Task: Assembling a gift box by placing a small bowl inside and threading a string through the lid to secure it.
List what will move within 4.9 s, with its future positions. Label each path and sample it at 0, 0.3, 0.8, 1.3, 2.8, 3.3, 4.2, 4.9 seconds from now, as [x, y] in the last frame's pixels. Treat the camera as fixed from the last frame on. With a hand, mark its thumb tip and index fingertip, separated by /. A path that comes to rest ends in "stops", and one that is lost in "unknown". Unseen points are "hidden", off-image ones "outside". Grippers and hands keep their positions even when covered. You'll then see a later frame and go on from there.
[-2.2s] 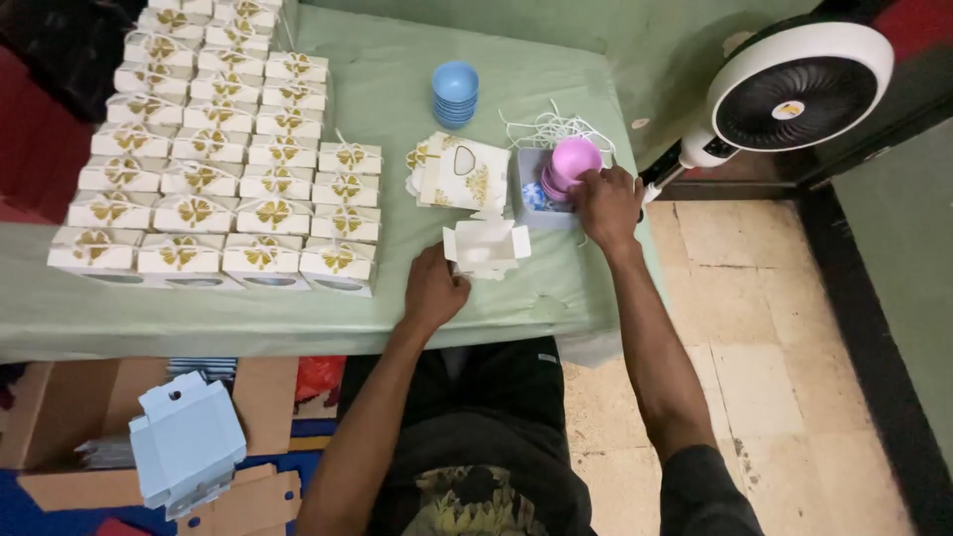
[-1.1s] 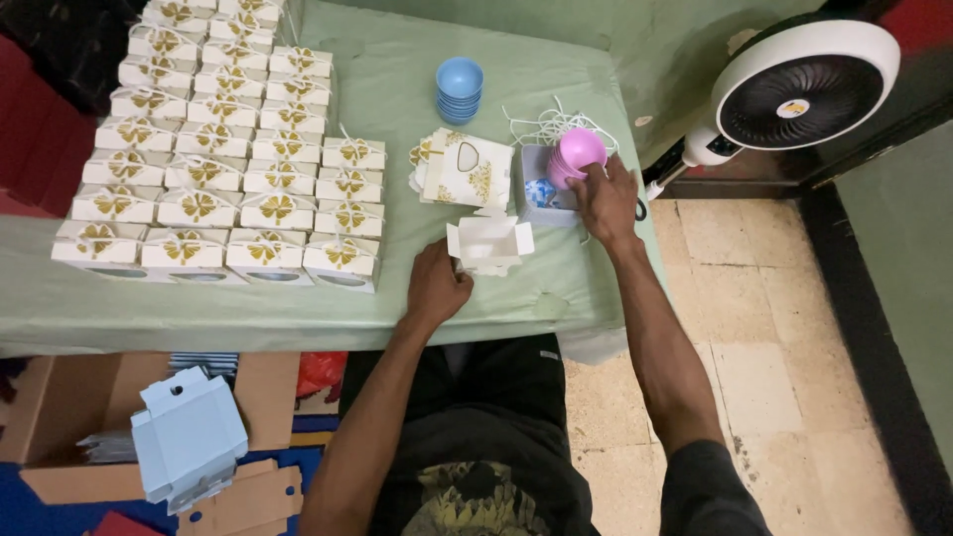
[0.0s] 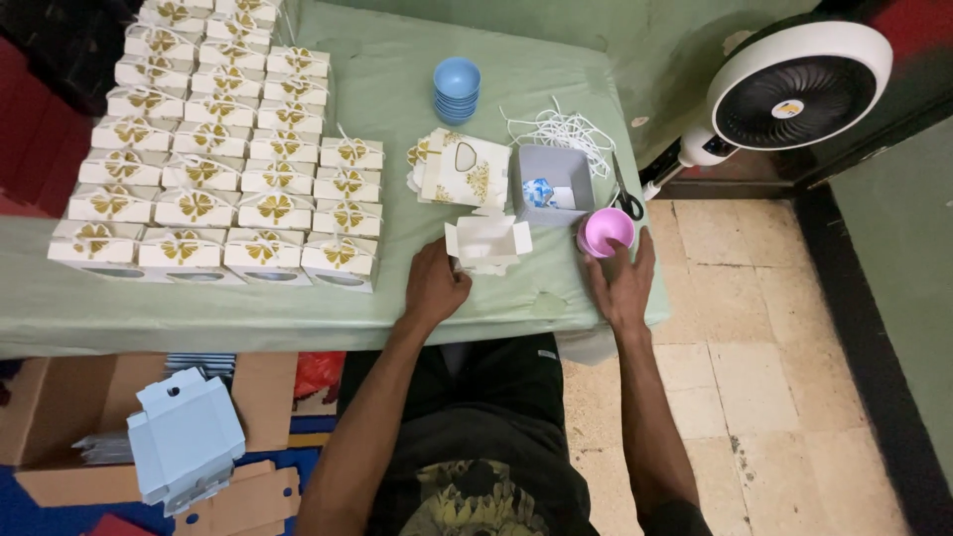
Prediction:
small pink bowl: hidden hidden [610, 229] [607, 228] [549, 256] stops
left hand: [458, 273]/[458, 247] [459, 275]/[458, 247] [459, 273]/[457, 250] [459, 274]/[457, 246] [473, 277]/[427, 216] [491, 289]/[457, 231] [462, 273]/[450, 225] [462, 272]/[441, 223]
right hand: [586, 258]/[609, 243] [590, 254]/[600, 249] [594, 252]/[604, 251] [596, 253]/[603, 252] [533, 276]/[555, 267] [487, 285]/[515, 238] [484, 273]/[499, 234] [471, 281]/[482, 219]

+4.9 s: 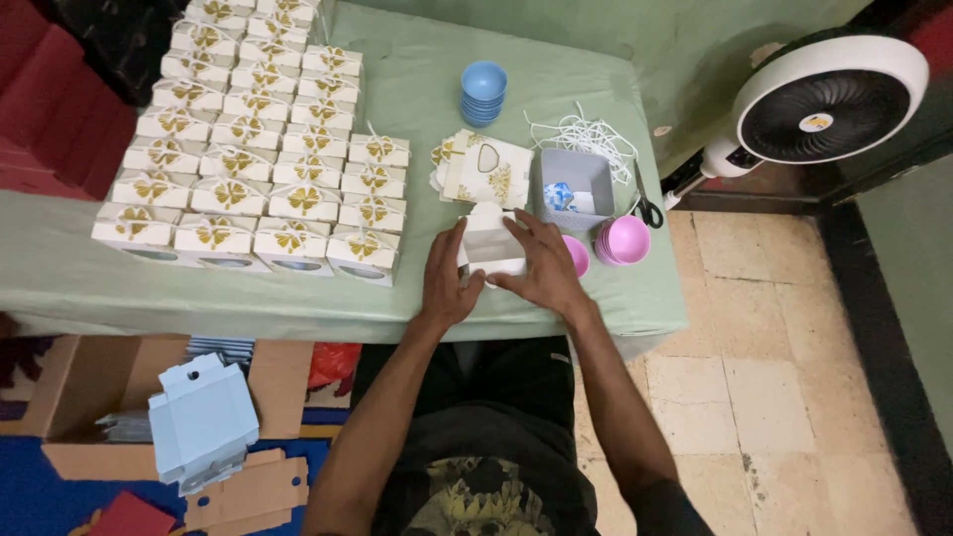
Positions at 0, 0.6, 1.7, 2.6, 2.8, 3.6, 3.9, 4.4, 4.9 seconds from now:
small pink bowl: [573, 256] [573, 256] [566, 257] [554, 263] [569, 246] [501, 255] stops
right hand: [490, 281]/[505, 219] [487, 284]/[490, 223] [571, 269]/[604, 251] [575, 265]/[575, 258] [581, 260]/[589, 258] [527, 262]/[533, 267] [525, 263]/[527, 263] [550, 254]/[547, 244] [511, 284]/[517, 266]

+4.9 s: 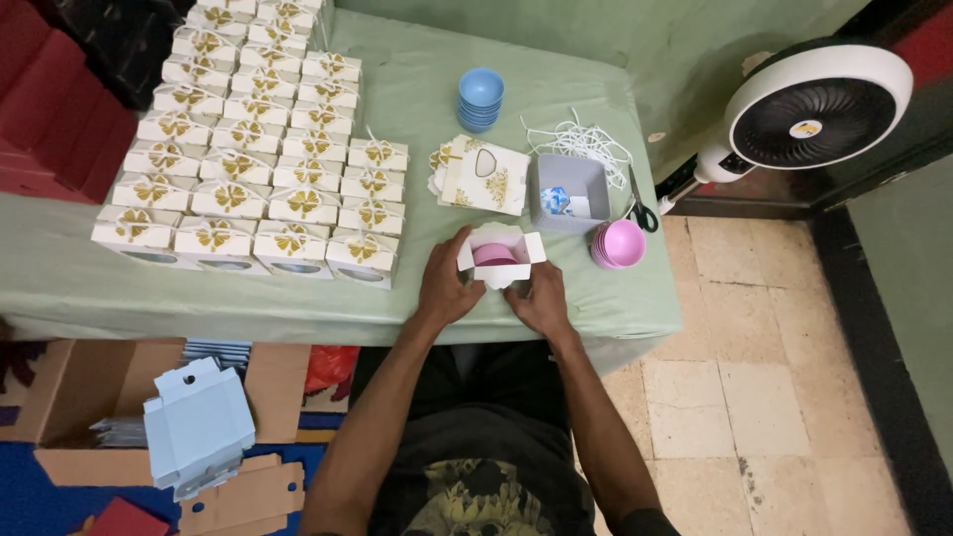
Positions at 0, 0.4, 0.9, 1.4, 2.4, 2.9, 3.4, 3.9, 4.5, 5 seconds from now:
stack of pink bowls: [619, 244] [619, 244] [619, 244] [619, 244] [619, 244] [619, 244] [619, 244] [619, 244] [620, 239] [632, 213]
right hand: [508, 287]/[513, 269] [505, 283]/[512, 270] [507, 282]/[514, 268] [506, 283]/[512, 265] [507, 283]/[511, 266] [549, 258]/[539, 246] [563, 217]/[552, 211] [563, 218]/[552, 211] [598, 258]/[632, 212] [606, 227]/[636, 205]

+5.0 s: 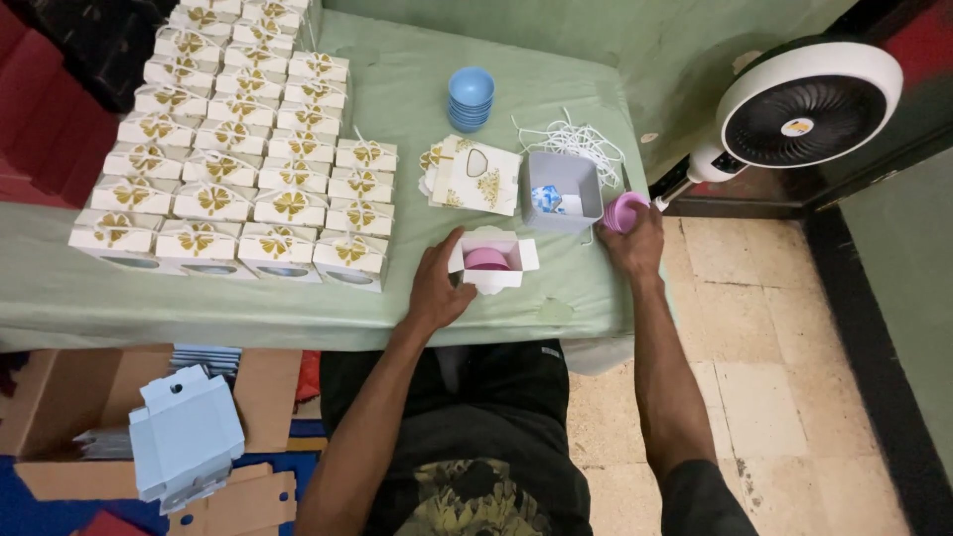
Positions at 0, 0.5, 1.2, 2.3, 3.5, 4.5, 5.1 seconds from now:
stack of pink bowls: [624, 213] [618, 207] [629, 211] [541, 185] [559, 231] stops
white string: hidden hidden hidden hidden [589, 231] [590, 245] [593, 256]
right hand: [598, 227]/[629, 205] [594, 230]/[630, 186] [617, 232]/[629, 225] [536, 217]/[553, 203] [587, 241]/[587, 232] [587, 264]/[592, 264] [570, 286]/[606, 260]

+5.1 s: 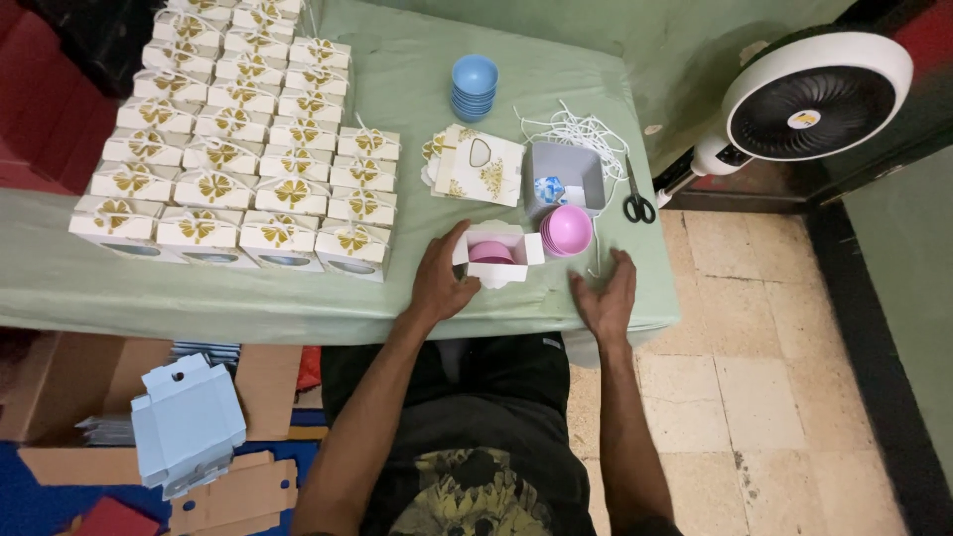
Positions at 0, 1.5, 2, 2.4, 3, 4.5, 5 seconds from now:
white string: [597, 249] [599, 243] [608, 251] [664, 283] [645, 307] [528, 282] [526, 277]
left hand: [474, 282]/[465, 223] [473, 281]/[465, 222] [473, 281]/[466, 223] [474, 281]/[466, 223] [473, 283]/[465, 225] [520, 273]/[509, 266] [522, 269]/[508, 266]
right hand: [574, 279]/[611, 253] [593, 278]/[594, 276] [626, 284]/[622, 283] [744, 313]/[737, 312] [586, 292]/[593, 265] [528, 255]/[524, 254] [521, 261]/[518, 260]

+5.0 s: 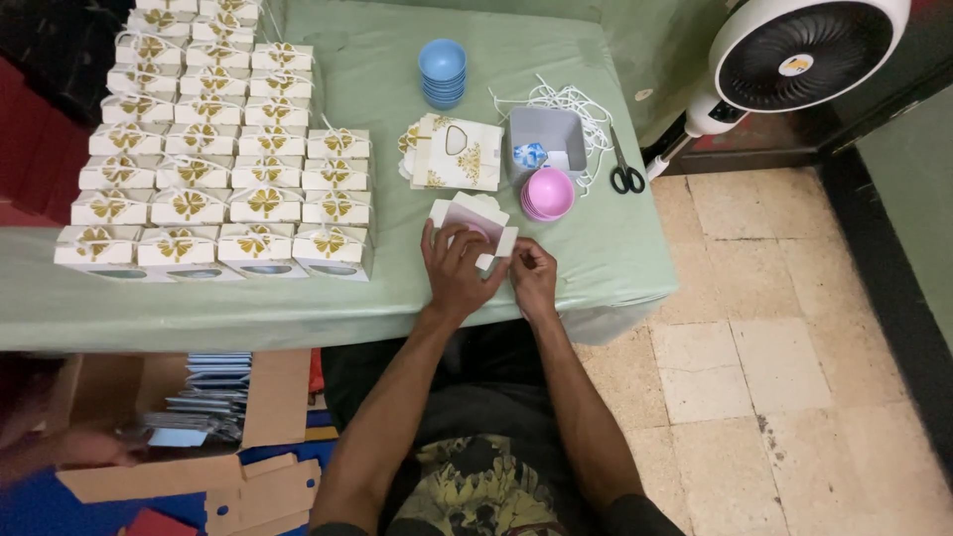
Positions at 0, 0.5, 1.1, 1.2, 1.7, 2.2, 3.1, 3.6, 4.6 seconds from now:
white gift box: [474, 229] [469, 225] [469, 225] [468, 224] [470, 225] [468, 226] [470, 225] [470, 222] [493, 235]
white string: [514, 262] [503, 252] [502, 253] [501, 253] [502, 253] [505, 260] [510, 272] [511, 278] [534, 306]
left hand: [506, 255]/[491, 254] [494, 250]/[487, 249] [496, 249]/[488, 247] [496, 249]/[489, 247] [500, 251]/[492, 242] [482, 257]/[494, 241] [488, 257]/[498, 239] [491, 259]/[500, 238] [485, 255]/[477, 222]
right hand: [508, 247]/[505, 246] [502, 250]/[502, 245] [497, 249]/[499, 246] [497, 249]/[499, 247] [497, 251]/[497, 245] [498, 251]/[504, 242] [499, 250]/[511, 236] [501, 247]/[514, 233] [505, 267]/[516, 223]

